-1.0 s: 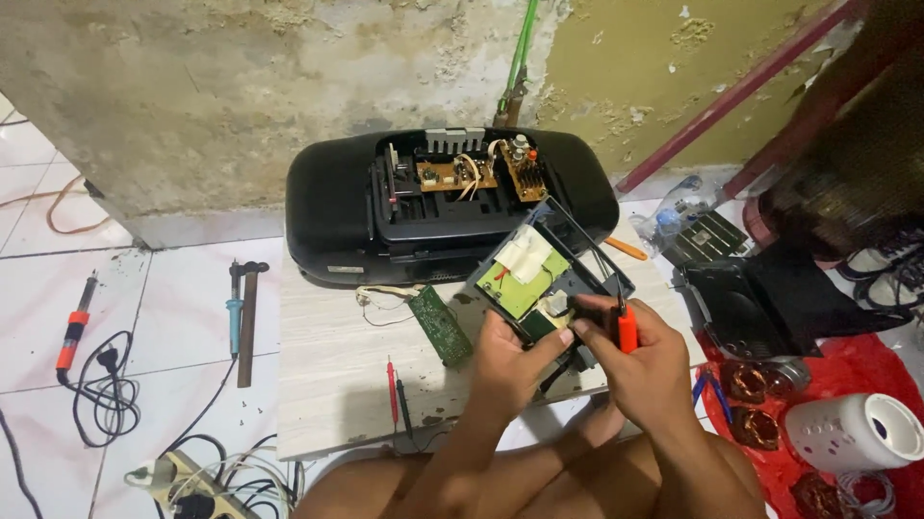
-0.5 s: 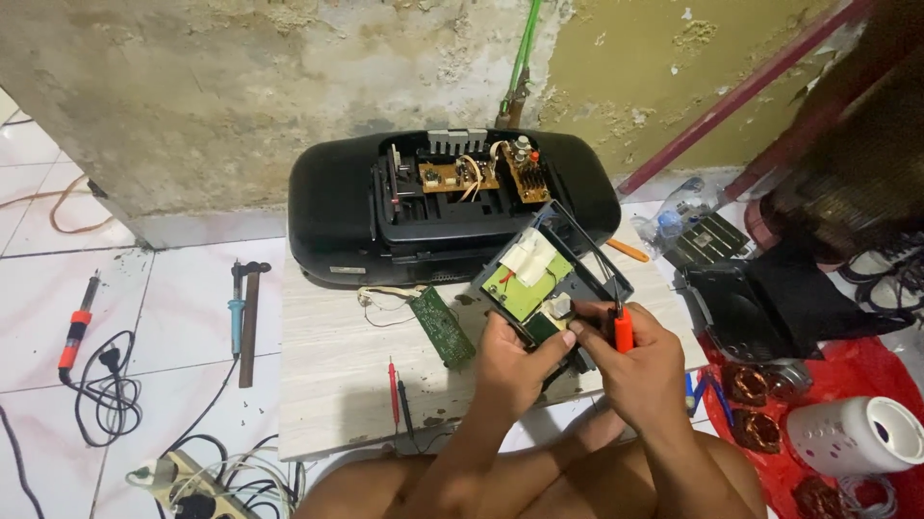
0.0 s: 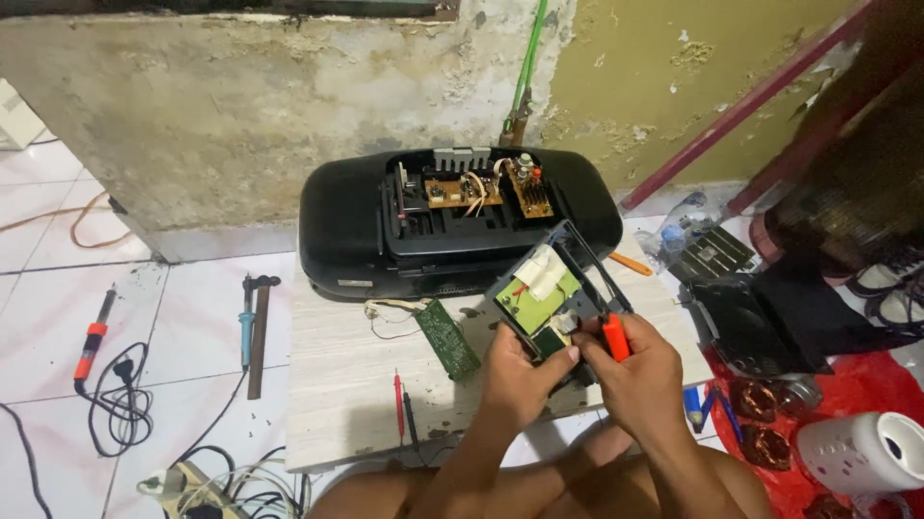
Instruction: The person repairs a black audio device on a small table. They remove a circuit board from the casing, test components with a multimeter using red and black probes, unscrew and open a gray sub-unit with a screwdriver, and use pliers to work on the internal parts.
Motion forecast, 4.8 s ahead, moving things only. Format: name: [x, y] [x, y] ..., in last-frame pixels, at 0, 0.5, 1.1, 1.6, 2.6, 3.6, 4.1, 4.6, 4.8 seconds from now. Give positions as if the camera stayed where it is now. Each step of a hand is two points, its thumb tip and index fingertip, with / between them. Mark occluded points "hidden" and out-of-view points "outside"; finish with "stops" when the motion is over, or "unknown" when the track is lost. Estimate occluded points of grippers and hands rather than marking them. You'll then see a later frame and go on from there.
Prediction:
gray sub-unit with green board: [559, 300] [542, 290] [541, 290] [543, 287] [523, 292] [502, 294] [486, 282] stops
orange-handled pliers: [614, 332] [604, 332] [603, 339] [602, 337] [602, 330] [593, 350] [652, 353] [625, 415] [645, 420]
left hand: [568, 356]/[546, 320] [555, 342]/[531, 311] [555, 345]/[533, 312] [555, 344]/[532, 314] [544, 340]/[522, 321] [524, 331]/[496, 305] [507, 327]/[468, 282] [500, 325]/[472, 272] [501, 328]/[471, 273]
right hand: [584, 344]/[585, 331] [582, 348]/[582, 336] [575, 352]/[580, 316] [580, 354]/[579, 331] [570, 335]/[569, 324] [558, 350]/[556, 340] [606, 349]/[611, 345] [592, 420]/[586, 406] [610, 422]/[605, 422]

